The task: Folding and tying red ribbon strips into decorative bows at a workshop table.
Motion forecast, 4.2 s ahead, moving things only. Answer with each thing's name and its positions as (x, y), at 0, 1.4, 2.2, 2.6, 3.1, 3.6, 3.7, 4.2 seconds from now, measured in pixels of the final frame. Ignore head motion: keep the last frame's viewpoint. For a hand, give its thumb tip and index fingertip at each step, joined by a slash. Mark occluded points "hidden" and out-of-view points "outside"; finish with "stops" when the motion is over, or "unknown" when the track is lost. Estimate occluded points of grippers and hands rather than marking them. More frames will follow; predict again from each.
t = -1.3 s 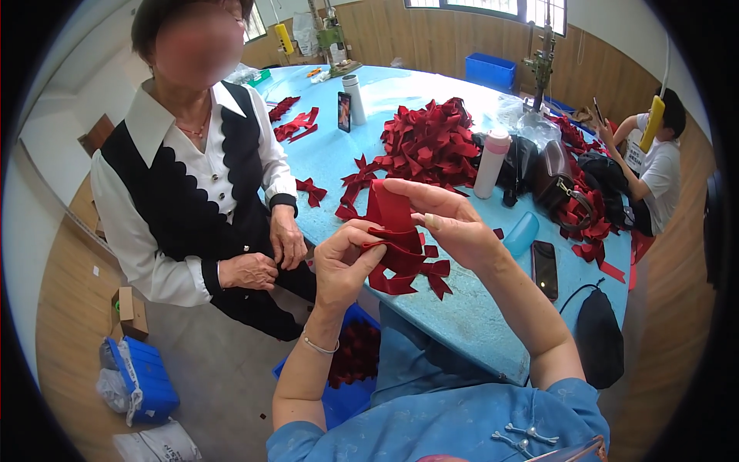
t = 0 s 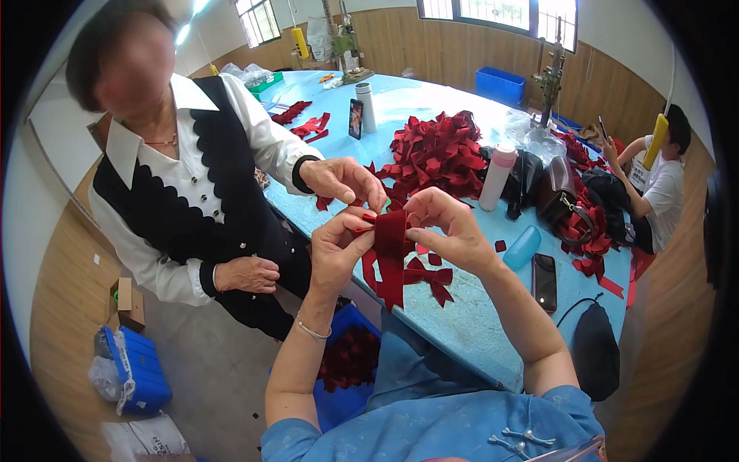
red velvet ribbon strip: (381, 248) (370, 231) (372, 263) (381, 245) (368, 231) (369, 273) (366, 278) (425, 313)
red velvet ribbon strip: (391, 245) (392, 220) (385, 194) (384, 194) (388, 181) (346, 175) (332, 159) (256, 229)
left hand: (373, 234)/(373, 228) (381, 204)/(381, 201) (369, 252)/(370, 247) (384, 232)/(382, 230) (373, 213)/(368, 211) (362, 265)/(360, 262) (360, 269)/(358, 264) (419, 300)/(418, 296)
right hand: (410, 233)/(407, 212) (395, 199)/(396, 194) (396, 177)/(397, 179) (394, 170)/(396, 173) (384, 158)/(386, 163) (368, 152)/(373, 156) (381, 163)/(384, 163) (437, 333)/(431, 303)

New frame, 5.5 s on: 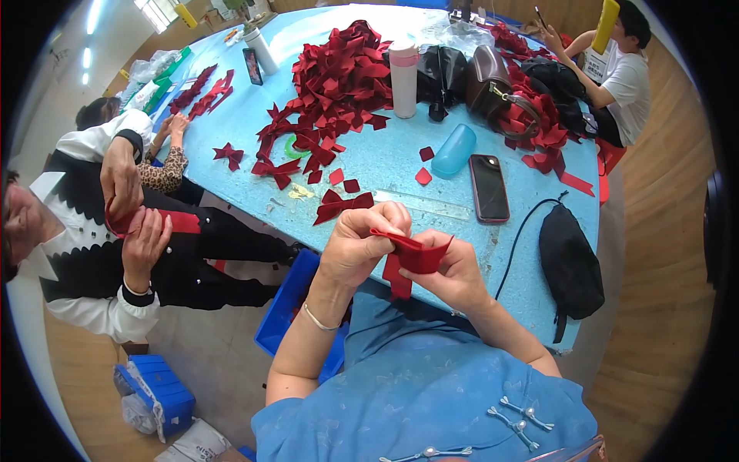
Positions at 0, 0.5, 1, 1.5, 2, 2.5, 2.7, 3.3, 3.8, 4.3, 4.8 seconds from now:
red velvet ribbon strip: (413, 255) (402, 260) (404, 256) (404, 245) (398, 261) (397, 252) (394, 255) (397, 254) (418, 250) (400, 259) (399, 265)
left hand: (395, 248)/(394, 235) (384, 268)/(383, 250) (384, 258)/(383, 236) (380, 251)/(377, 228) (359, 240)/(357, 228) (375, 233)/(371, 219) (377, 240)/(373, 221) (380, 231)/(374, 202) (377, 233)/(375, 200) (378, 246)/(372, 214) (362, 251)/(358, 224)
right hand: (406, 273)/(405, 255) (429, 241)/(426, 231) (428, 235)/(430, 222) (435, 224)/(440, 214) (451, 246)/(451, 250) (427, 229)/(421, 217) (414, 245)/(406, 236) (436, 320)/(438, 306) (414, 188)/(379, 197) (403, 197)/(373, 268) (406, 265)/(382, 284)

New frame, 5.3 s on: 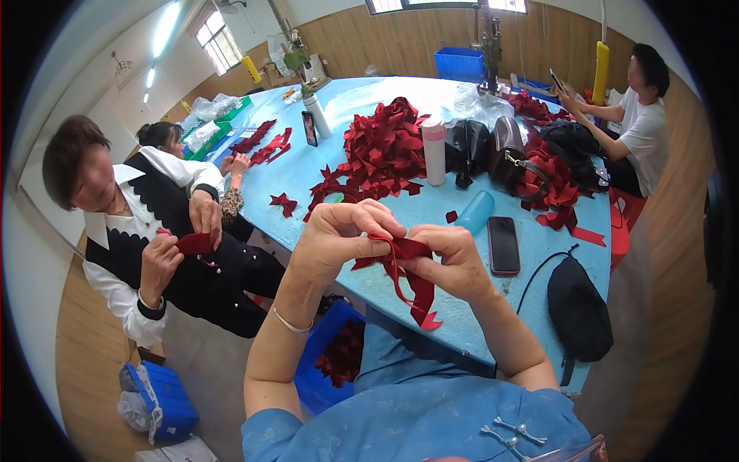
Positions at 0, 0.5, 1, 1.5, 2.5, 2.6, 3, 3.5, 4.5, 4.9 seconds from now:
red velvet ribbon strip: (405, 260) (416, 263) (426, 255) (425, 253) (364, 278) (360, 289) (383, 322) (382, 320) (389, 328) (387, 329)
red velvet ribbon strip: (193, 244) (193, 244) (193, 244) (193, 244) (193, 244) (193, 244) (193, 244) (182, 268) (199, 266) (194, 262)
left hand: (386, 255)/(384, 240) (396, 240)/(391, 232) (403, 231)/(399, 226) (412, 226)/(409, 222) (352, 256)/(345, 256) (349, 269)/(342, 268) (372, 304)/(367, 302) (377, 305)/(373, 304) (383, 315)/(380, 314) (380, 316)/(377, 315)
right hand: (406, 263)/(402, 256) (404, 251)/(399, 248) (417, 245)/(404, 234) (420, 241)/(410, 236) (377, 255)/(372, 252) (362, 235)/(361, 233) (215, 245)/(206, 242) (235, 245)/(244, 247) (265, 250)/(251, 243) (255, 248)/(253, 249)

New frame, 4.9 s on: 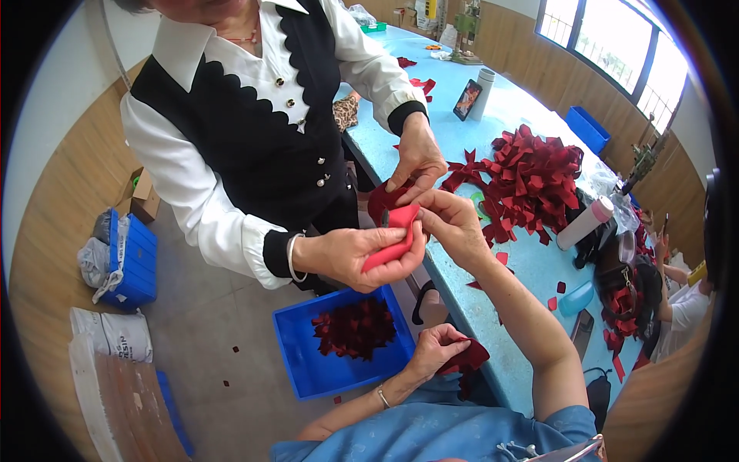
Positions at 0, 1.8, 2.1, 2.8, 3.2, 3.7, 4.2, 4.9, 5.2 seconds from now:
red velvet ribbon strip: (466, 359) (461, 359) (461, 357) (450, 356) (408, 279) (394, 289) (393, 311) (398, 316) (399, 321)
red velvet ribbon strip: (394, 217) (399, 191) (397, 191) (395, 196) (400, 191) (404, 206) (394, 193) (386, 188) (387, 189)
left hand: (467, 343)/(466, 341) (459, 347)/(456, 345) (457, 345)/(455, 344) (449, 342)/(445, 341) (399, 266)/(390, 264) (386, 284)/(381, 283) (384, 303)/(377, 307) (394, 308)/(385, 313) (396, 312)/(388, 315)
right hand: (414, 211)/(407, 208) (432, 174)/(426, 166) (433, 173)/(427, 161) (430, 186)/(425, 174) (430, 182)/(424, 173) (428, 184)/(419, 178) (414, 169)/(406, 166) (402, 173)/(391, 154) (399, 162)/(394, 154)

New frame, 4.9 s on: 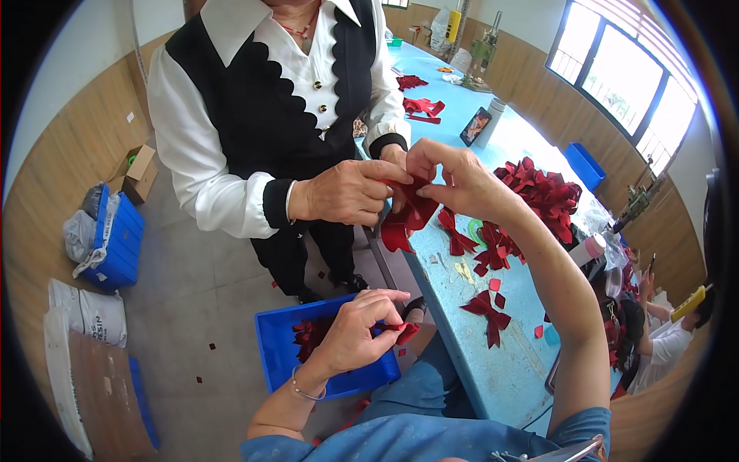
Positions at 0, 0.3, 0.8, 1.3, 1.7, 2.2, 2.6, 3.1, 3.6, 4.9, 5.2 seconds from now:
red velvet ribbon strip: (404, 333) (404, 337) (398, 335) (444, 325) (504, 344) (529, 359) (523, 352) (531, 352) (539, 353) (575, 331) (549, 342)
left hand: (400, 325)/(392, 329) (401, 329)/(394, 331) (393, 327)/(386, 331) (437, 313)/(430, 313) (500, 323)/(494, 322) (535, 325)/(537, 318) (528, 324)/(526, 319) (531, 324)/(526, 324) (551, 334)/(547, 332) (564, 335)/(560, 336) (561, 329)/(559, 328)
right hand: (423, 194)/(414, 175) (421, 183)/(417, 175) (432, 184)/(423, 175) (464, 339)/(462, 311) (511, 366)/(512, 334) (526, 372)/(523, 365) (517, 371)/(516, 367) (515, 385)/(525, 374) (506, 389)/(513, 371) (578, 336)/(594, 310) (554, 380)/(557, 375)

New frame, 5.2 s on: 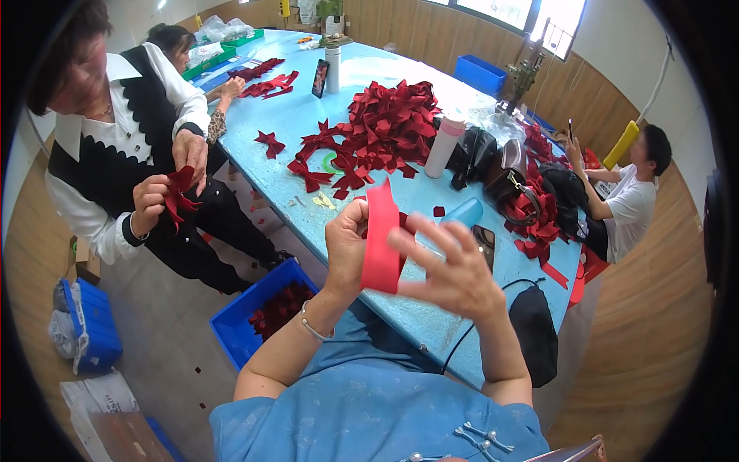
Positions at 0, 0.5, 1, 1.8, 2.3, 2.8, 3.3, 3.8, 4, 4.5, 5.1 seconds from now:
red velvet ribbon strip: (383, 237) (390, 227) (402, 235) (414, 254) (406, 245) (405, 256) (402, 263) (402, 268) (404, 269) (406, 264) (406, 273)
left hand: (395, 220)/(388, 219) (378, 211)/(372, 209) (381, 225)/(379, 221) (394, 241)/(391, 236) (393, 243)/(388, 239) (391, 255)/(386, 252) (393, 261)/(389, 258) (395, 269)/(389, 265) (389, 264)/(381, 257) (398, 263)/(393, 254) (404, 259)/(405, 259)
right hand: (413, 276)/(397, 268) (418, 278)/(416, 269) (392, 255)/(397, 253) (412, 255)/(407, 240) (422, 254)/(412, 233) (407, 264)/(406, 252) (408, 269)/(409, 260) (408, 274)/(410, 267) (411, 273)/(413, 267) (414, 268)/(416, 262) (416, 271)/(416, 261)

